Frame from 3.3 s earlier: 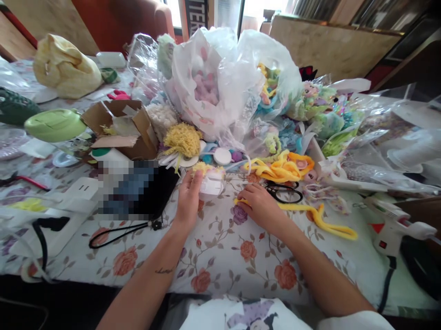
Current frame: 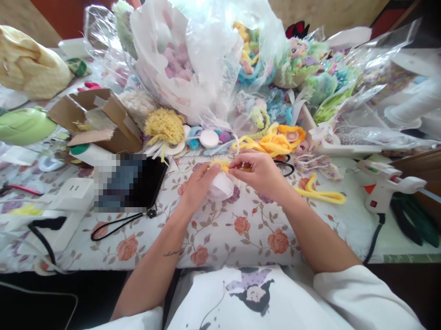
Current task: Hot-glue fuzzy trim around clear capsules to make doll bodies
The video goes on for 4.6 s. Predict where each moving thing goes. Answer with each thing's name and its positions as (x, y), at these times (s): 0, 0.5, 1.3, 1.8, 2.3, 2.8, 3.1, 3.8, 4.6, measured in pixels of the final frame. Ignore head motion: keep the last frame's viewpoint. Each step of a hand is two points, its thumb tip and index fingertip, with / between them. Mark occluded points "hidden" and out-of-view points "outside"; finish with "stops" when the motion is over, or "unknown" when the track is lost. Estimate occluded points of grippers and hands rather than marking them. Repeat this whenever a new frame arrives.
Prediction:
clear capsule with yellow-haired doll face: (220, 180) (219, 178) (218, 177) (220, 178) (215, 176) (219, 176) (217, 177) (221, 183) (236, 185)
yellow fuzzy trim strip: (303, 192) (300, 193) (294, 192) (291, 192) (291, 198) (295, 201) (294, 201) (299, 202) (298, 202)
left hand: (217, 165)/(219, 172) (215, 163)/(219, 171) (212, 163)/(216, 168) (225, 175)/(222, 164) (213, 172)/(219, 167) (212, 179)/(219, 172) (210, 180)/(218, 171) (210, 187)/(217, 179) (226, 180)/(227, 166)
right hand: (234, 170)/(230, 171) (232, 170)/(231, 171) (231, 167)/(229, 171) (232, 173)/(229, 175) (237, 181)/(235, 176) (240, 184)/(239, 184) (237, 180)/(243, 184) (237, 187)/(247, 180) (247, 183)/(243, 173)

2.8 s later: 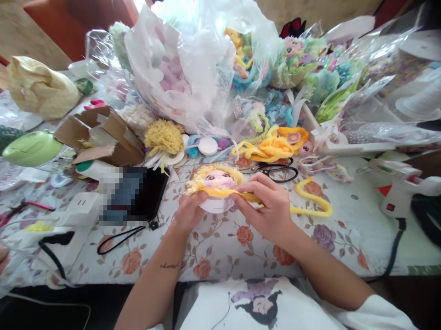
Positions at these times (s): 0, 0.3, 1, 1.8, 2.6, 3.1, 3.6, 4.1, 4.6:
clear capsule with yellow-haired doll face: (216, 187) (215, 187) (218, 195) (236, 195) (230, 192) (231, 193) (229, 196) (231, 193) (228, 196)
yellow fuzzy trim strip: (298, 211) (297, 211) (302, 213) (301, 211) (290, 212) (291, 213) (291, 214) (292, 214) (288, 213)
left hand: (209, 191)/(217, 182) (207, 192)/(216, 181) (207, 199)/(215, 189) (224, 191)/(226, 174) (234, 202)/(220, 170) (233, 201)/(221, 171) (220, 202)/(219, 174) (217, 189)/(218, 170) (217, 197)/(219, 173)
right hand: (237, 196)/(236, 196) (235, 192)/(241, 195) (235, 198)/(246, 190) (246, 193)/(242, 181) (236, 201)/(241, 187) (234, 204)/(241, 185) (238, 207)/(243, 186) (239, 205)/(244, 185) (238, 210)/(243, 189)

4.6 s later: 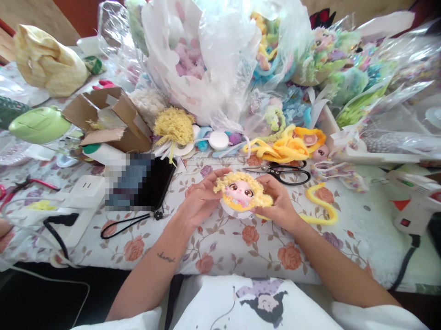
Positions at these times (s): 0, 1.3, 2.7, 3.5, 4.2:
yellow fuzzy trim strip: (305, 218) (306, 220) (308, 221) (304, 222) (314, 223)
left hand: (229, 194)/(231, 169) (238, 203)/(228, 164) (237, 201)/(225, 161) (244, 201)/(229, 163) (227, 191)/(228, 170)
right hand: (249, 209)/(255, 188) (248, 204)/(253, 185) (249, 200)/(254, 184) (244, 199)/(251, 183) (255, 203)/(255, 184)

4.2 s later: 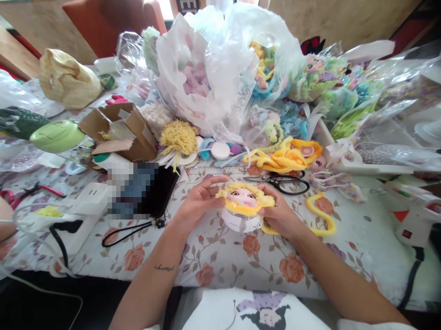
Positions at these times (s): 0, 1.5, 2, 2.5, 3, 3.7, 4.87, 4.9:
clear capsule with yellow-haired doll face: (243, 205) (244, 206) (242, 199) (243, 195) (246, 195) (255, 186) (245, 195) (245, 195)
yellow fuzzy trim strip: (312, 232) (311, 232) (308, 231) (304, 227) (306, 229) (310, 231) stops
left hand: (228, 199)/(229, 180) (229, 201)/(225, 172) (228, 189)/(225, 172) (229, 191)/(229, 183) (235, 198)/(230, 178) (198, 173)/(196, 167) (237, 201)/(233, 182) (236, 200)/(233, 183)
right hand: (255, 211)/(255, 193) (257, 213)/(256, 192) (250, 206)/(257, 190) (250, 210)/(260, 174) (253, 205)/(263, 173) (265, 189)/(273, 169) (253, 206)/(259, 174) (253, 206)/(259, 174)

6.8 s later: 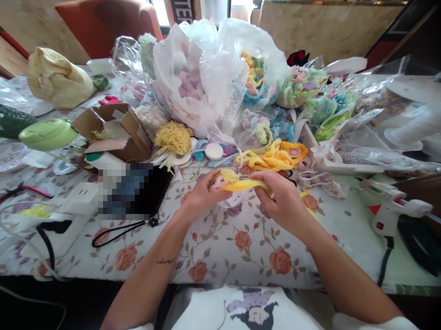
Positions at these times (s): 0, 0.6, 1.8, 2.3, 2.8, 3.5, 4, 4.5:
white hot glue gun: (391, 206) (391, 206) (391, 206) (391, 206) (391, 206) hidden hidden (277, 200)
clear capsule with yellow-haired doll face: (229, 187) (228, 183) (229, 192) (229, 192) (234, 195) (220, 184) (220, 186) (223, 186)
yellow fuzzy trim strip: (265, 187) (234, 223) (246, 221) (242, 219) (249, 220) (251, 216) (243, 215) (245, 215)
left hand: (233, 191)/(224, 169) (226, 184)/(223, 169) (236, 200)/(230, 178) (227, 189)/(228, 180) (229, 187)/(224, 180) (216, 178)/(214, 171) (212, 180)/(215, 171) (217, 184)/(222, 175)
right hand: (258, 187)/(248, 180) (208, 240)/(202, 228) (243, 189)/(242, 191) (242, 187)/(241, 191) (258, 189)/(256, 184) unknown

